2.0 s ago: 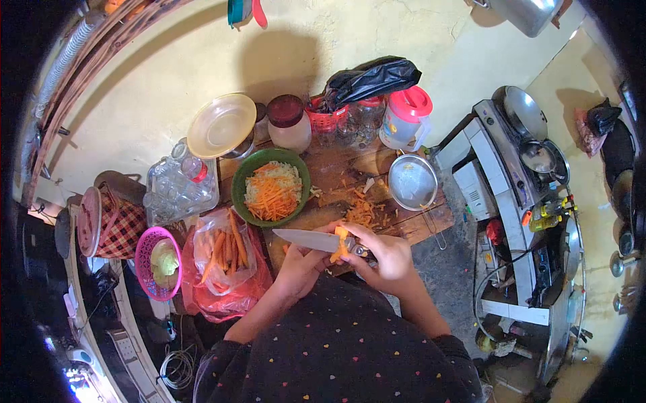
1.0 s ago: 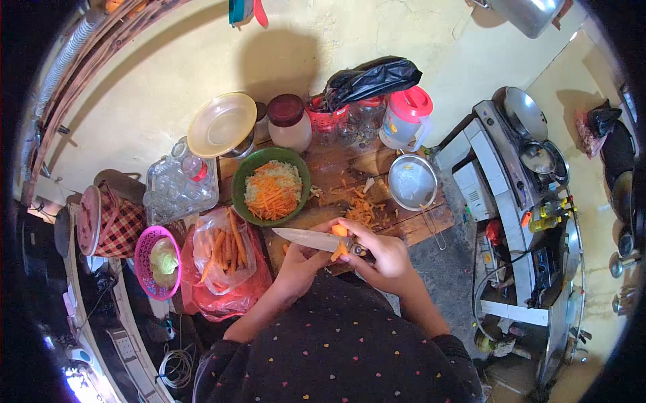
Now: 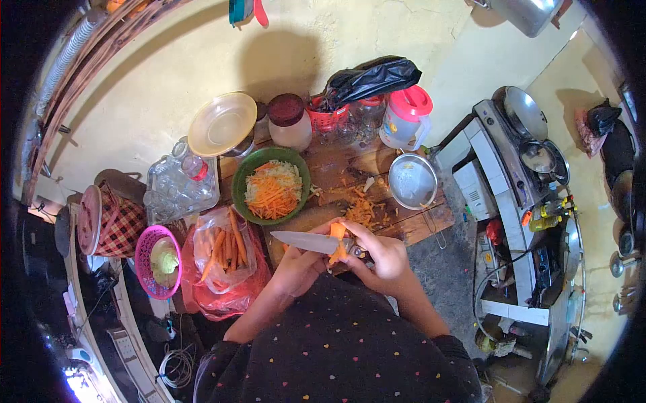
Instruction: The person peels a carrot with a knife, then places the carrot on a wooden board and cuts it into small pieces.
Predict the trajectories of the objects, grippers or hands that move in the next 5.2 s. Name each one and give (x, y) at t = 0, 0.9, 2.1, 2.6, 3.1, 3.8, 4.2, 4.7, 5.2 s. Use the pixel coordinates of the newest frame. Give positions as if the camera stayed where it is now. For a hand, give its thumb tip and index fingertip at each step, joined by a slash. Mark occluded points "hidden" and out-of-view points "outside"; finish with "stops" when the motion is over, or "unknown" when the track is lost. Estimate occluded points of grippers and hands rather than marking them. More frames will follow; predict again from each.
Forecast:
kitchen knife: (319, 243) (322, 239) (325, 241) (323, 252) (325, 255) (321, 253) (321, 244) (327, 236) (317, 245)

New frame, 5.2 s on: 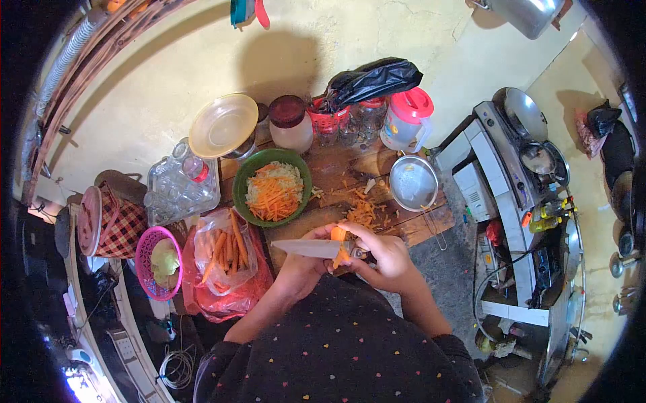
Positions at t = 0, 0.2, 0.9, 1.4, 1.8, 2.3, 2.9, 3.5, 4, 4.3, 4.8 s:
kitchen knife: (320, 248) (321, 239) (324, 241) (336, 221) (368, 225) (343, 244) (338, 260) (330, 243) (317, 246) stops
short carrot piece: (337, 238) (341, 247) (341, 245) (345, 251) (308, 234) (276, 247) (286, 249) (298, 234) stops
left hand: (329, 245)/(337, 229) (329, 250)/(338, 234) (330, 246)/(340, 230) (337, 249)/(342, 233) (307, 239)/(301, 225) (280, 253)/(273, 244) (290, 254)/(284, 247) (303, 237)/(297, 230) (298, 234)/(298, 232) stops
right hand: (348, 262)/(348, 224) (349, 255)/(347, 226) (351, 258)/(349, 227) (356, 242)/(360, 220) (368, 233)/(376, 217) (349, 256)/(355, 248) (340, 266)/(346, 262) (335, 254)/(341, 254) (324, 255)/(333, 257) (325, 256)/(335, 261) (321, 258)/(329, 262)

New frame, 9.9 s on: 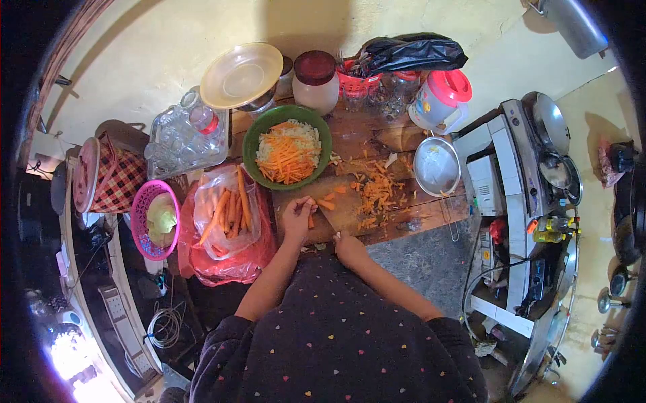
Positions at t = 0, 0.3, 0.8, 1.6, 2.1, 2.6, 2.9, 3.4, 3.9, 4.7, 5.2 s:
right hand: (335, 236)/(343, 238) (332, 239)/(340, 240) (329, 239)/(338, 241) (327, 232)/(334, 236) (326, 227)/(332, 230) (325, 224)/(331, 225) (329, 231)/(337, 231) (333, 235)/(341, 238) stops

